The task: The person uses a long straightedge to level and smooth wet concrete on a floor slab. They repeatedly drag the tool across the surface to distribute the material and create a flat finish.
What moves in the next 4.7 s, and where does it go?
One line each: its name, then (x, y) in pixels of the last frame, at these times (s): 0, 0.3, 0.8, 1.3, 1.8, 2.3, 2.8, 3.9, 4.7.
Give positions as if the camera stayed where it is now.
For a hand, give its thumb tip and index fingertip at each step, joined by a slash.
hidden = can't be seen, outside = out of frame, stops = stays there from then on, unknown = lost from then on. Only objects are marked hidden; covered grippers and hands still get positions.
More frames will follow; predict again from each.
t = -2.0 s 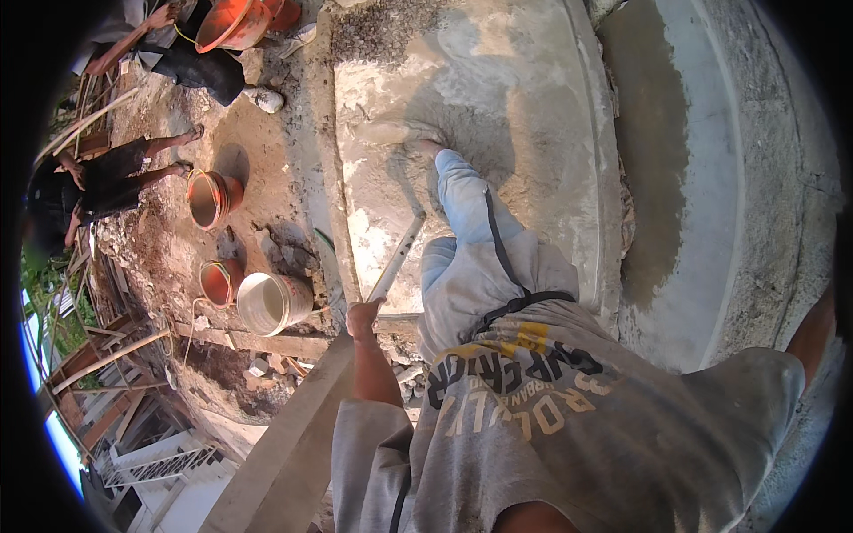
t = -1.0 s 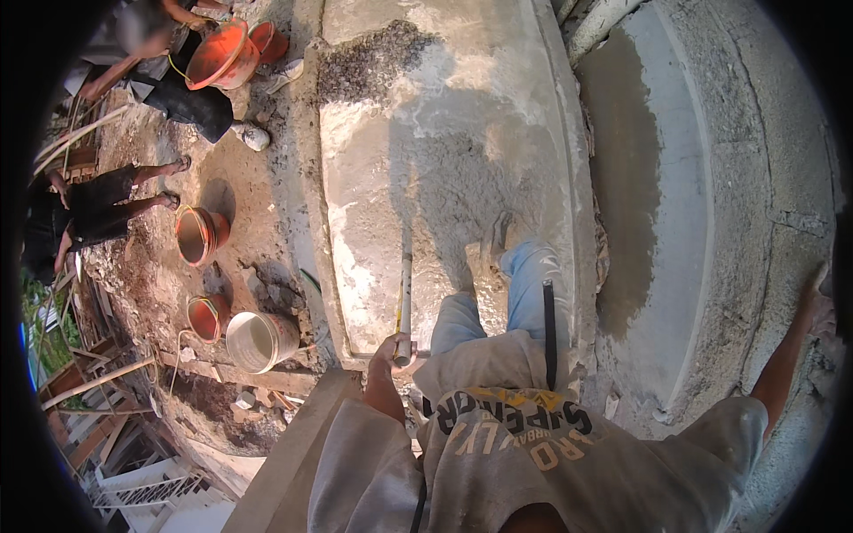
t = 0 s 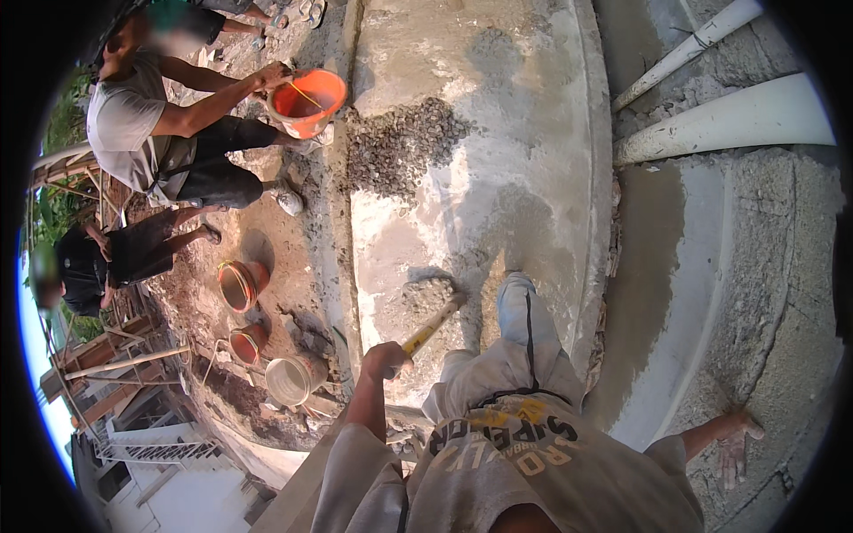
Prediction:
hoe with white and yellow handle: (432, 326) (462, 277) (448, 287) (441, 318) (406, 172) (432, 236) (443, 166) (458, 160) (510, 295)
left hand: (408, 369)/(400, 369) (451, 319)/(443, 316) (417, 344)/(415, 337) (388, 380)/(384, 374) (445, 250)/(444, 249) (467, 312)/(466, 315) (477, 248)/(473, 245) (489, 235)/(492, 234) (511, 380)/(503, 377)
right hand: (738, 435)/(756, 424) (741, 435)/(757, 431) (489, 268)/(498, 265) (467, 269)/(468, 274) (378, 144)/(385, 143) (416, 219)/(420, 221) (406, 140)/(412, 139) (437, 132)/(444, 134) (482, 279)/(489, 276)

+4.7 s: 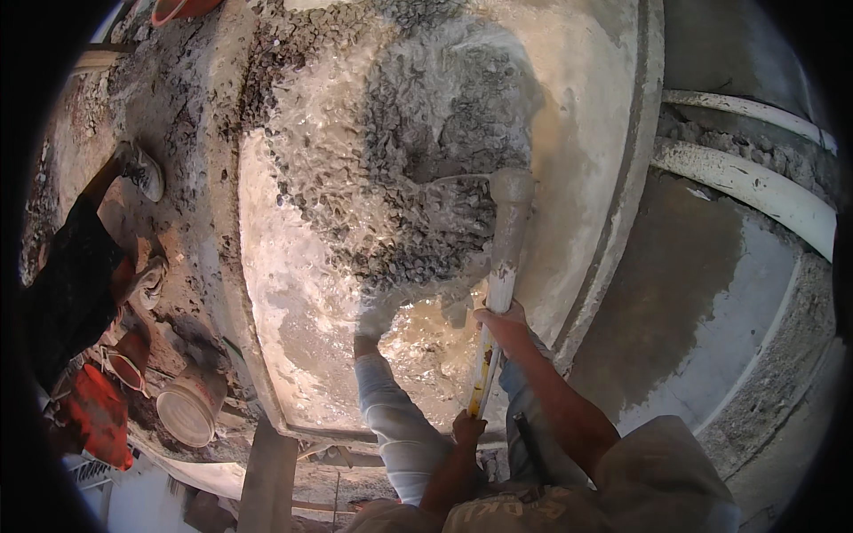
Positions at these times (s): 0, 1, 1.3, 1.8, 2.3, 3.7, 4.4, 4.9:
hoe with white and yellow handle: (494, 320) (499, 182) (469, 278) (642, 176) (588, 154) (636, 153) (610, 213) (510, 317)
left hand: (484, 420)/(470, 413) (493, 327)/(487, 322) (440, 407)/(431, 397) (559, 306)/(548, 292) (581, 249)/(583, 247) (625, 260)/(614, 256) (592, 338)/(587, 334) (433, 401)/(429, 393)
right hand: (476, 312)/(484, 305) (493, 120)/(496, 124) (458, 251)/(463, 256) (657, 118)/(647, 116) (587, 84)/(588, 91) (634, 92)/(634, 96) (603, 153)/(602, 158) (513, 300)/(516, 299)

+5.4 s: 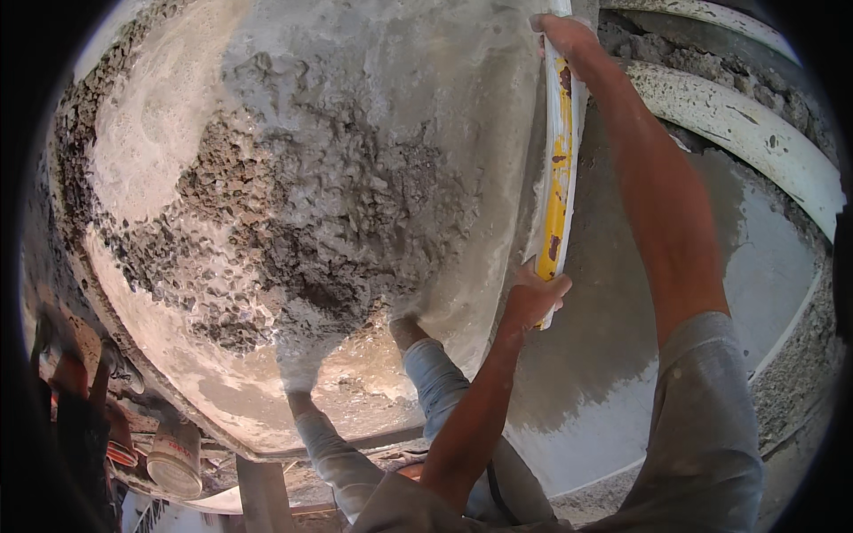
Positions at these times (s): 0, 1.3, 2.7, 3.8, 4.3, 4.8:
hoe with white and yellow handle: (561, 100) (383, 410) (431, 245) (310, 450) (411, 251) (364, 285)
left hand: (565, 276)/(557, 273) (372, 515)/(376, 501) (403, 369)/(386, 351) outside (383, 404)/(367, 398) (363, 430)/(347, 422)
right hand: (534, 23)/(541, 33) (381, 318)/(384, 316) (434, 102)/(437, 119) (289, 436)/(293, 435) (401, 165)/(407, 166) (356, 186)/(362, 187)

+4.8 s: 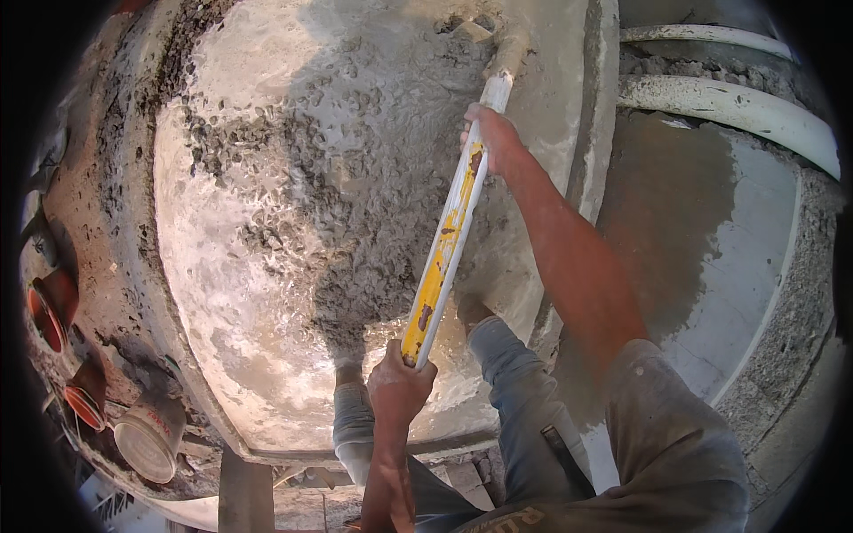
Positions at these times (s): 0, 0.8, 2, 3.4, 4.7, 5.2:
hoe with white and yellow handle: (468, 180) (374, 505) (544, 192) (466, 293) (305, 438) (402, 214)
left hand: (426, 363)/(406, 355) outside (480, 343)/(461, 324) (401, 432)/(387, 432) outside (359, 375)/(348, 376)
right hand: (466, 111)/(466, 118) (324, 519)/(329, 514) (558, 115)/(558, 124) (477, 219)/(477, 226) (285, 432)/(289, 430) (411, 112)/(415, 118)

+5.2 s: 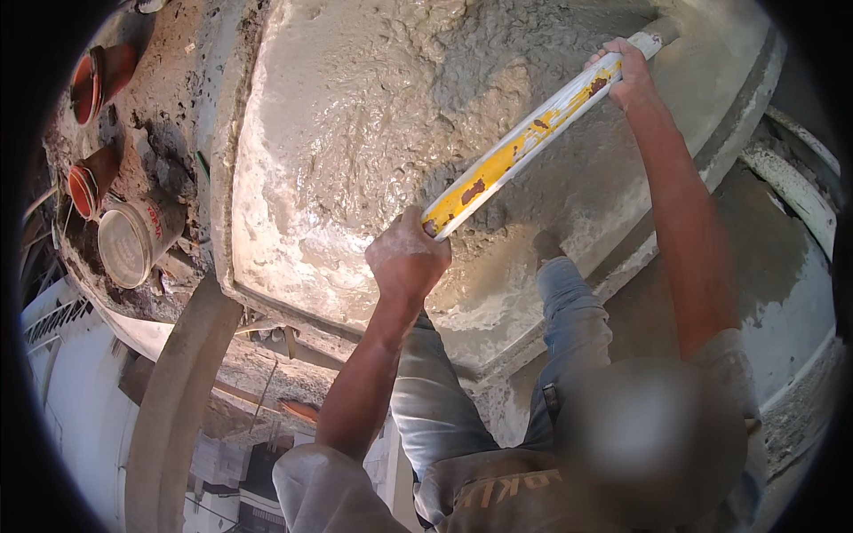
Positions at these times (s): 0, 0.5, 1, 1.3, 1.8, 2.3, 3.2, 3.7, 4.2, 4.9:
hoe with white and yellow handle: (570, 104) (541, 78) (576, 81) (445, 55) (512, 163) outside (438, 223) (427, 408) (506, 192) (556, 159)
left hand: (434, 230)/(421, 226) (490, 254)/(476, 240) (521, 246)/(507, 230) (477, 213)/(471, 215) (538, 328)/(519, 324) (594, 145)/(587, 137) (402, 391)/(400, 373) (329, 409)/(321, 401) (379, 364)/(365, 357) (423, 268)/(414, 248)
right hand: (605, 40)/(606, 46) (539, 11)/(539, 20) (545, 3)/(552, 11) outside (488, 147)/(498, 152) unknown

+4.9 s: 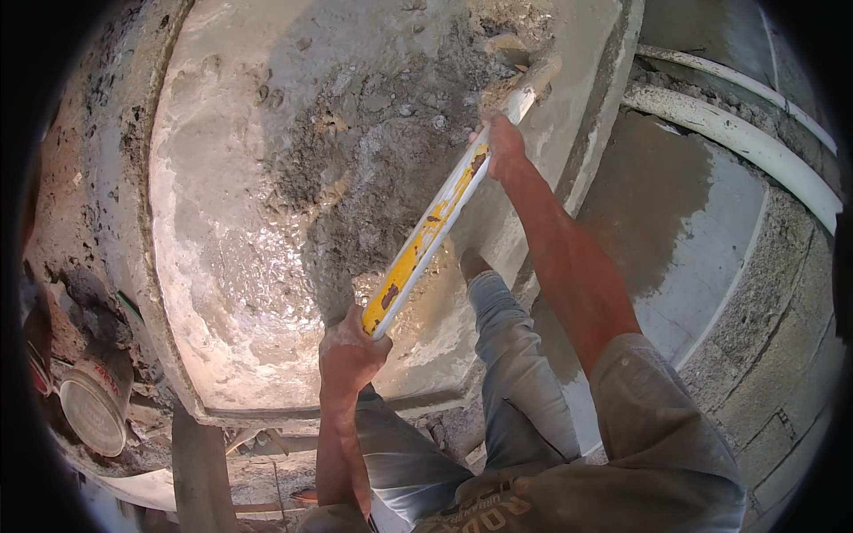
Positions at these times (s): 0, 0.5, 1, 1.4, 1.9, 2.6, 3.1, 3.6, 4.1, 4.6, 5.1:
hoe with white and yellow handle: (458, 187) (366, 432) (349, 269) (548, 105) (450, 201) (341, 365) (523, 194) (470, 250) (349, 412) (350, 311) (548, 227)
left hand: (381, 335)/(364, 320) (286, 495)/(275, 491) (370, 462)/(354, 464) (478, 236)/(456, 224) (371, 369)/(354, 354) (349, 524)/(341, 529) (473, 344)/(452, 342) (405, 381)/(387, 369) (276, 511)/(262, 509) (300, 484)/(288, 487) (472, 327)/(457, 307)
right hand: (485, 110)/(484, 116) (337, 437)/(339, 436) (331, 210)/(332, 215) (559, 45)/(555, 53) (461, 140)/(458, 148) (328, 329)/(328, 333) (524, 136)/(526, 139) (488, 175)/(487, 180) (329, 419)/(330, 418) (350, 238)/(351, 241) (583, 154)/(576, 157)

